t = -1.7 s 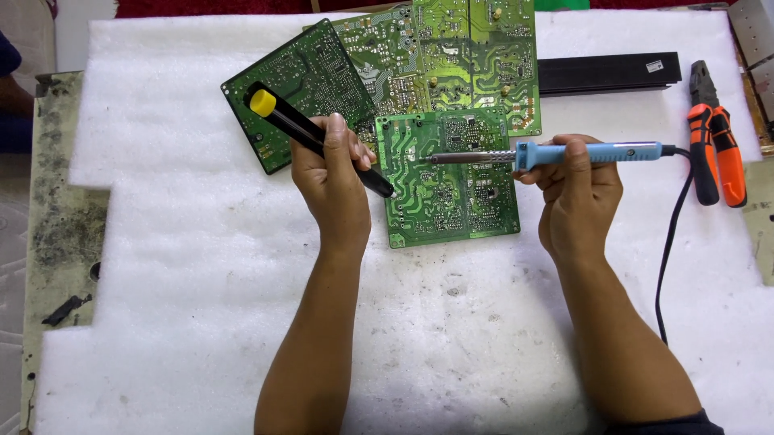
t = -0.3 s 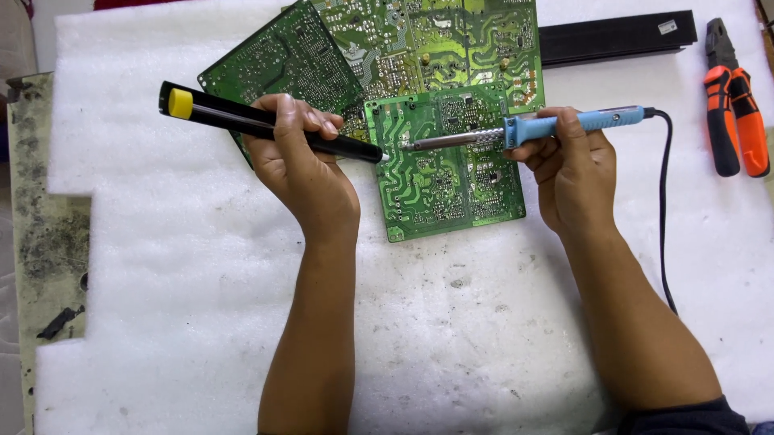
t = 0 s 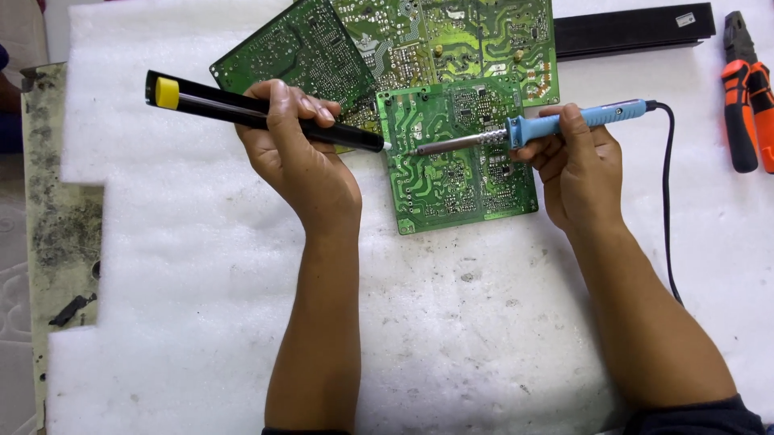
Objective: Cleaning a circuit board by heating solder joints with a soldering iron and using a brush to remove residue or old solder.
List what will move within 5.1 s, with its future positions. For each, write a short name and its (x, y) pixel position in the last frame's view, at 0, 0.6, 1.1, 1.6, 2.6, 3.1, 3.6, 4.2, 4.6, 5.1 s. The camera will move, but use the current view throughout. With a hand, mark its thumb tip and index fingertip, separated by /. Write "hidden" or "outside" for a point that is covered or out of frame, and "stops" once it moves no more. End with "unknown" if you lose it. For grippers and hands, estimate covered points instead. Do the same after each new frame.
blue soldering iron: (530, 129) (538, 139) (567, 123) (584, 112) (576, 115) (575, 116) (570, 103) (572, 66) (558, 67) (558, 60)
black and yellow desoldering pump: (266, 115) (294, 105) (345, 106) stops
left hand: (281, 89)/(279, 91) (317, 89)/(309, 81) (377, 108)/(376, 91) (378, 110)/(378, 95) (381, 111)/(380, 97) (382, 111)/(382, 97) (378, 108)/(378, 96) stops
right hand: (574, 110)/(545, 113) (572, 111)/(547, 124) (608, 93)/(586, 106) (630, 87)/(607, 99) (621, 88)/(598, 102) (607, 90)/(586, 103) (596, 74)/(587, 95) (592, 30)/(584, 48) (576, 30)/(569, 50) (580, 20)/(572, 38)

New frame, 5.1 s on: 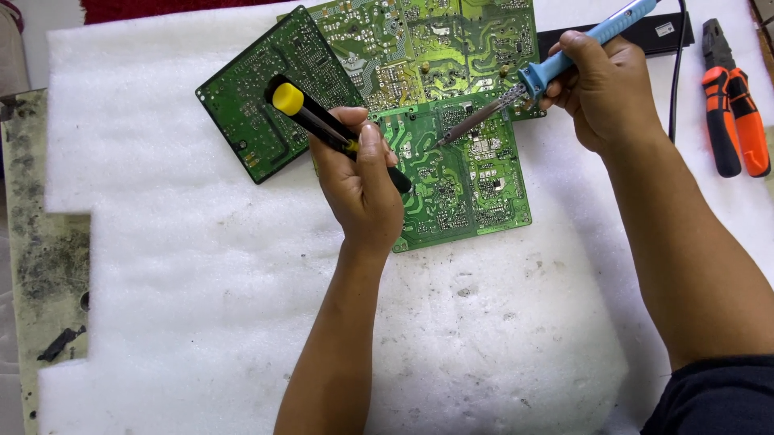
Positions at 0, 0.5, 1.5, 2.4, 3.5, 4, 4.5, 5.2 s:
blue soldering iron: (544, 74) (537, 68) (548, 132) (577, 133) (559, 130) (542, 144) (546, 139) (516, 135)
black and yellow desoldering pump: (339, 134) (337, 134) (340, 131) (315, 131) (303, 131) (301, 117) (296, 121) (272, 131)
left hand: (367, 133)/(366, 119) (366, 133)/(365, 117) (370, 131)/(367, 117) (347, 127)/(341, 112) (341, 127)/(327, 109) (333, 111)/(314, 84) (327, 115)/(312, 89) (303, 119)/(281, 94)
right hand: (564, 35)/(557, 53) (547, 30)/(544, 52) (579, 107)/(561, 119) (611, 105)/(592, 120) (599, 105)/(581, 114) (579, 116)/(558, 128) (584, 108)/(562, 123) (554, 120)/(530, 120)

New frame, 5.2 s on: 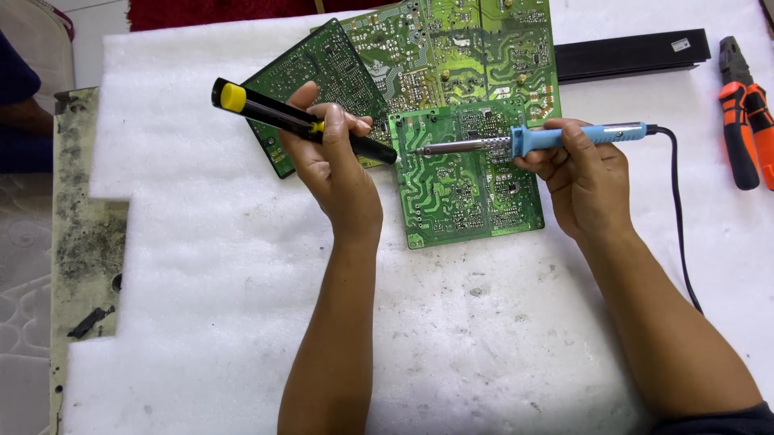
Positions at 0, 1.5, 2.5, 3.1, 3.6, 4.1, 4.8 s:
blue soldering iron: (532, 140) (514, 149) (520, 137) (523, 148) (523, 149) (546, 135) (537, 141)
black and yellow desoldering pump: (305, 124) (293, 129) (287, 130) (291, 134) (299, 131) (319, 133) (302, 131)
left hand: (334, 114)/(315, 91) (317, 116)/(295, 93) (315, 120)/(289, 93) (322, 123)/(295, 96) (328, 122)/(303, 96) (349, 124)/(325, 100) (326, 121)/(306, 98)
right hand: (570, 125)/(546, 126) (558, 132)/(528, 134) (562, 132)/(542, 124) (565, 132)/(536, 135) (566, 134)/(538, 133) (595, 117)/(565, 121) (583, 123)/(555, 127)

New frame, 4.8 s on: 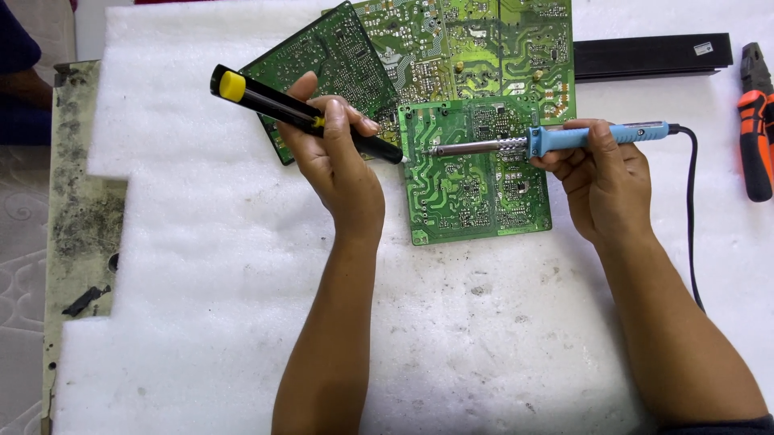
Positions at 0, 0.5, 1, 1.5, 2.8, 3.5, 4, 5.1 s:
blue soldering iron: (549, 140) (592, 133) (574, 139) (584, 145) (656, 133) (618, 109) (592, 94) (547, 110)
black and yellow desoldering pump: (308, 118) (323, 119) (350, 120) (358, 122) (364, 126) (362, 124) (365, 123) (352, 124)
left hand: (334, 108)/(315, 83) (352, 111)/(330, 83) (383, 118)/(367, 89) (395, 121)/(378, 91) (404, 126)/(381, 94) (400, 126)/(381, 94) (400, 126)/(383, 93) (382, 119)/(374, 95)
right hand: (599, 125)/(569, 127) (648, 107)/(613, 121) (630, 113)/(597, 124) (640, 117)/(604, 130) (715, 102)/(673, 124) unknown

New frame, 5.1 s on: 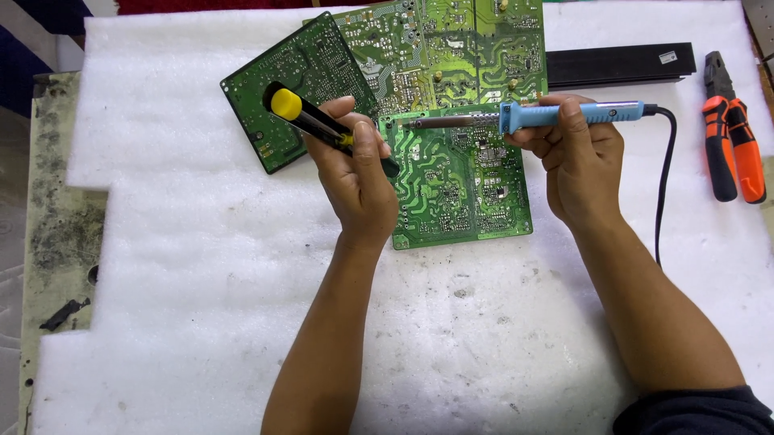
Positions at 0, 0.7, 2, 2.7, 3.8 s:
blue soldering iron: (521, 117) (520, 128) (514, 125) (530, 115) (573, 109)
black and yellow desoldering pump: (331, 132) (290, 127) (311, 126) (300, 128) (316, 139)
left hand: (360, 126)/(353, 103) (310, 121)/(302, 97) (335, 119)/(324, 97) (322, 121)/(314, 99) (324, 125)/(344, 133)
right hand: (573, 102)/(545, 99) (572, 115)/(545, 112) (567, 110)/(538, 108) (584, 100)/(552, 100) (630, 88)/(597, 99)

